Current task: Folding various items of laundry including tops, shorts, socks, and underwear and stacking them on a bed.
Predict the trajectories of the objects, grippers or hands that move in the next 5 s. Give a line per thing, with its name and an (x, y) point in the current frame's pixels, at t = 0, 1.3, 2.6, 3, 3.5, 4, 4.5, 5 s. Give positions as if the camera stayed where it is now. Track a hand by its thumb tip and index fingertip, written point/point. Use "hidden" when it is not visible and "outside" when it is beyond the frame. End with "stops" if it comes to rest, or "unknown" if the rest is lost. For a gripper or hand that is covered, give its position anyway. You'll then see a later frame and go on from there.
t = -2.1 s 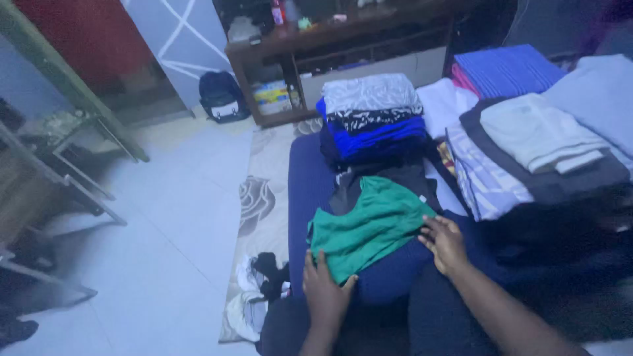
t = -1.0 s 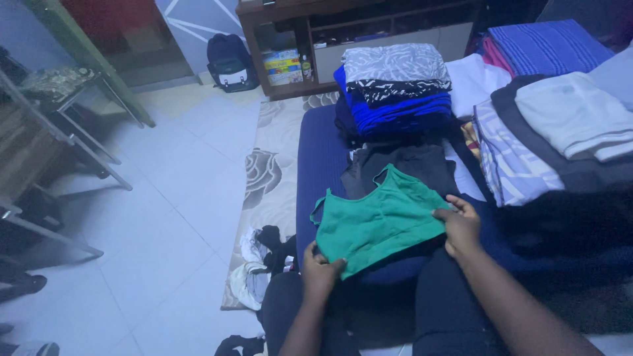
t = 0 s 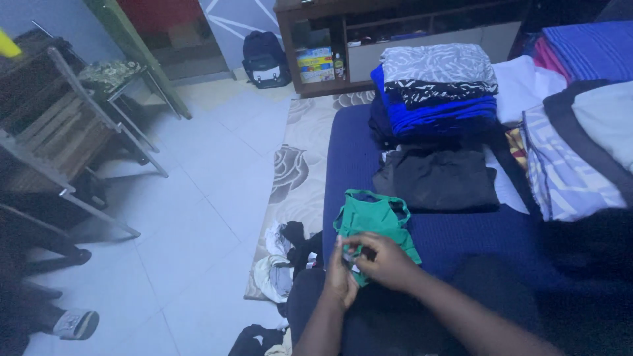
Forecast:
green strappy crop top: (376, 229) (374, 244) (382, 263) (383, 268) (386, 257) (392, 249) (390, 256) (381, 253)
left hand: (342, 242)/(356, 240) (365, 271)/(366, 264) (375, 277)/(376, 268) (362, 274)/(362, 249) (356, 255)/(351, 249) (360, 259)/(356, 232) (367, 253)/(348, 238) (353, 251)/(333, 235)
right hand: (358, 261)/(346, 239) (351, 253)/(341, 233) (366, 238)/(350, 225) (367, 245)/(355, 227) (385, 227)/(377, 224) (365, 236)/(365, 209) (381, 229)/(379, 210) (397, 239)/(398, 221)

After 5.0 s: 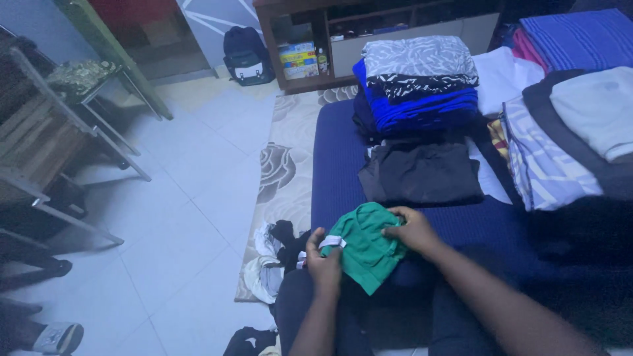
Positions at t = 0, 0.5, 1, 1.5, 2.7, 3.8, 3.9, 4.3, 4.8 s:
green strappy crop top: (367, 246) (377, 237) (375, 240) (371, 243) (370, 240) (382, 240) (381, 243) (377, 244) (379, 226)
left hand: (339, 246)/(319, 230) (395, 284)/(378, 237) (361, 250)/(327, 231) (342, 243)/(339, 236) (368, 250)/(351, 229) (357, 247)/(353, 228) (358, 249)/(353, 225) (353, 246)/(355, 224) (353, 232)/(353, 215)
right hand: (383, 232)/(384, 213) (401, 213)/(405, 209) (389, 230)/(391, 220) (388, 218)/(380, 223) (379, 223)/(387, 210) (399, 253)/(411, 222) (402, 254)/(412, 219) (401, 257)/(405, 220) (401, 240)/(405, 194)

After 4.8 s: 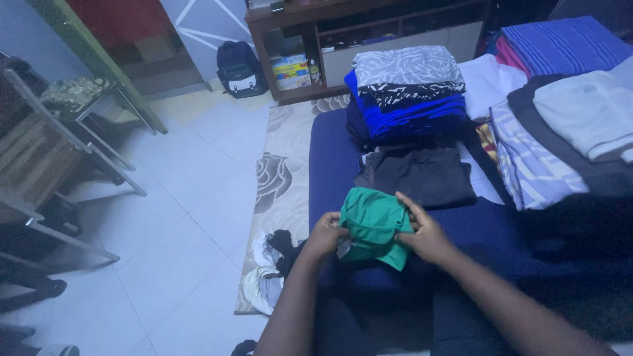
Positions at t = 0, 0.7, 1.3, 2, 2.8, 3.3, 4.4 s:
green strappy crop top: (375, 226) (371, 221) (370, 209) (369, 233) (374, 229) (369, 233) (370, 242)
left hand: (349, 233)/(349, 217) (356, 237)/(338, 188) (351, 225)/(353, 214) (356, 259)/(337, 223) (354, 235)/(348, 227) (342, 226)/(340, 232) (344, 216)/(335, 220)
right hand: (396, 239)/(398, 194) (401, 228)/(391, 214) (407, 220)/(391, 209) (389, 227)/(396, 217) (388, 240)/(387, 224) (385, 208)/(392, 208) (378, 222)/(389, 220)

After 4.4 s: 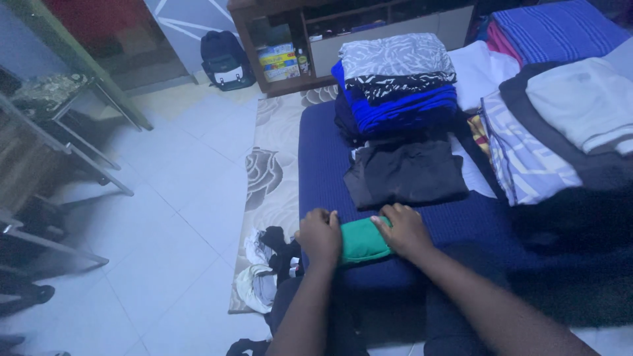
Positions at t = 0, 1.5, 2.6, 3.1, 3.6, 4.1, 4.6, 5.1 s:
green strappy crop top: (364, 240) outside outside outside outside hidden hidden hidden
left hand: (337, 213)/(328, 218) outside (573, 350)/(575, 340) (578, 349)/(576, 338) (437, 258)/(431, 246) (256, 283)/(247, 275) (282, 317)/(279, 315) (275, 271)/(274, 266)
right hand: (372, 219)/(383, 216) outside outside outside (509, 275)/(539, 254) (289, 258)/(287, 231) (252, 249)/(263, 238) (236, 224)/(240, 219)

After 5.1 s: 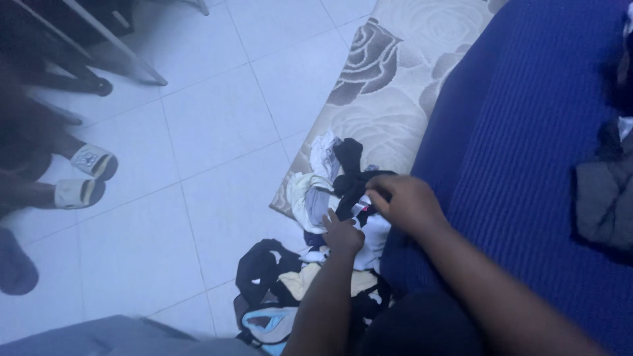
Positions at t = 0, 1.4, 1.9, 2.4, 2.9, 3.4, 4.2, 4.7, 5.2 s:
black shorts with pink tag: (353, 186) (409, 214) (508, 253) (488, 201) outside (562, 239) (542, 234) (545, 240) (566, 244)
left hand: (358, 233)/(355, 222) outside/(461, 250) outside/(605, 300) outside outside outside (583, 337)/(545, 301) (542, 309)/(518, 312) outside
right hand: (368, 191)/(371, 182) (553, 257)/(543, 223) outside outside unknown

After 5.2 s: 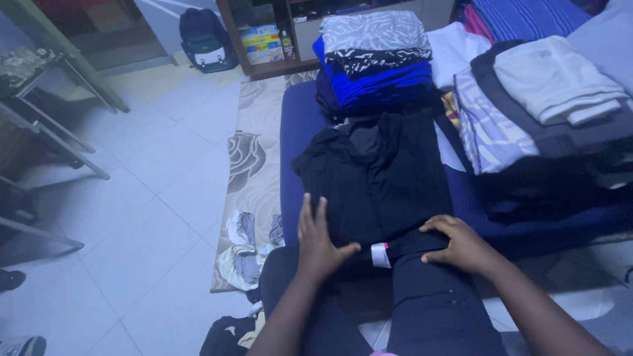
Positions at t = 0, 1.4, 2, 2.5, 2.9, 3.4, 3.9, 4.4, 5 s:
black shorts with pink tag: (376, 193) (375, 187) (375, 186) (376, 191) (373, 196) (391, 169) (409, 240) (376, 193) (364, 197)
left hand: (357, 247)/(320, 197) (324, 234)/(329, 230) (314, 241)/(317, 228) (316, 252)/(330, 247) (327, 279)/(333, 240) (278, 196)/(282, 192) (288, 139)/(280, 161) (349, 230)/(318, 205) (287, 208)/(291, 212)
right hand: (425, 262)/(421, 227) (444, 235)/(449, 222) (462, 223)/(461, 222) (462, 241)/(469, 241) (451, 258)/(443, 235) (510, 175)/(503, 164) (502, 127)/(515, 115) (391, 193)/(402, 163) (390, 208)/(401, 181)

